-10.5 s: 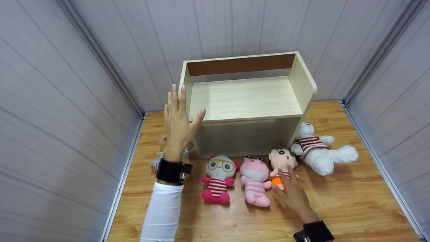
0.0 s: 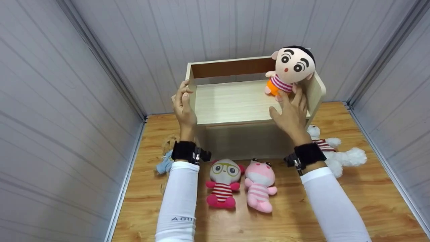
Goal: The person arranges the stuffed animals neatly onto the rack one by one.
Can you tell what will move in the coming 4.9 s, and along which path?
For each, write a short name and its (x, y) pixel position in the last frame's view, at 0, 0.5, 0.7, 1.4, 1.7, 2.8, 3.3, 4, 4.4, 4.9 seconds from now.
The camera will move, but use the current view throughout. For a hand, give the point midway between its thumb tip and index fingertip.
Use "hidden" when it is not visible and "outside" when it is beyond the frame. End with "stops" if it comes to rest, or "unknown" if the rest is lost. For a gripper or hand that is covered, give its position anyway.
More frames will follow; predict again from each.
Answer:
right hand: (272, 99) (274, 100) (274, 102) (275, 111) (274, 122) (263, 175) (261, 178) (258, 187) stops

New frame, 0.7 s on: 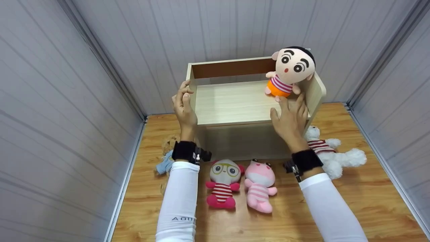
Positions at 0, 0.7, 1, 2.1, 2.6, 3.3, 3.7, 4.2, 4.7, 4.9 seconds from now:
pink frog plush: (259, 186) (259, 186) (259, 186) (259, 186) (256, 184) (257, 184) (257, 184) (257, 184) (258, 178) (258, 169)
right hand: (274, 102) (275, 111) (274, 123) (263, 175) (261, 178) (258, 187) (258, 188) (260, 188) (262, 182) (263, 176)

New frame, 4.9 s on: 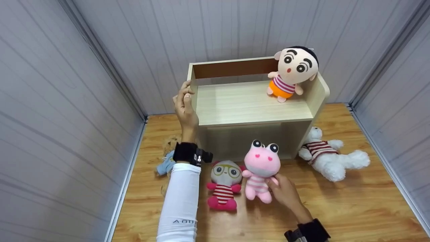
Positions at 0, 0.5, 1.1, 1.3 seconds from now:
pink frog plush: (260, 171) (267, 141) (272, 98) (268, 94)
right hand: (265, 177) (271, 155) (270, 112) (267, 108)

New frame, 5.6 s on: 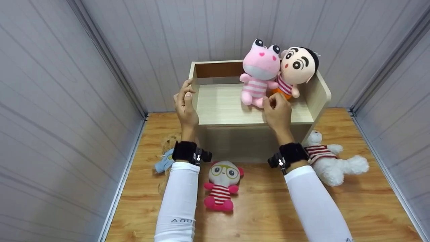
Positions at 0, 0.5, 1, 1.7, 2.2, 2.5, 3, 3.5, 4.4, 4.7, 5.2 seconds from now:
white teddy bear in striped sweater: (325, 157) (325, 157) (325, 157) (321, 159) (321, 161) (321, 162) (321, 163) (320, 165) (320, 174) (319, 179) (315, 186)
right hand: (264, 100) (265, 107) (294, 135) (317, 151) (321, 155) (320, 158) (320, 160) (320, 164) (320, 174) (318, 178) (314, 187)

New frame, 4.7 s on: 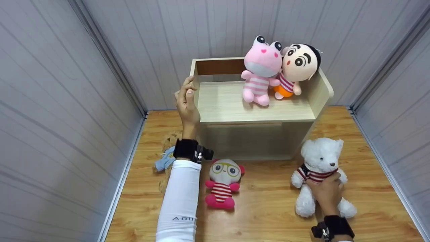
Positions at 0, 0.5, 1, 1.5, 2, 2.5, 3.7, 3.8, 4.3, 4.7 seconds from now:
white teddy bear in striped sweater: (320, 176) (316, 184) (317, 185) (318, 187) (318, 185) (300, 181) (279, 165) (278, 164) (276, 155) (275, 145)
right hand: (319, 176) (315, 184) (315, 186) (317, 186) (314, 182) (296, 179) (277, 163) (276, 162) (274, 152) (275, 141)

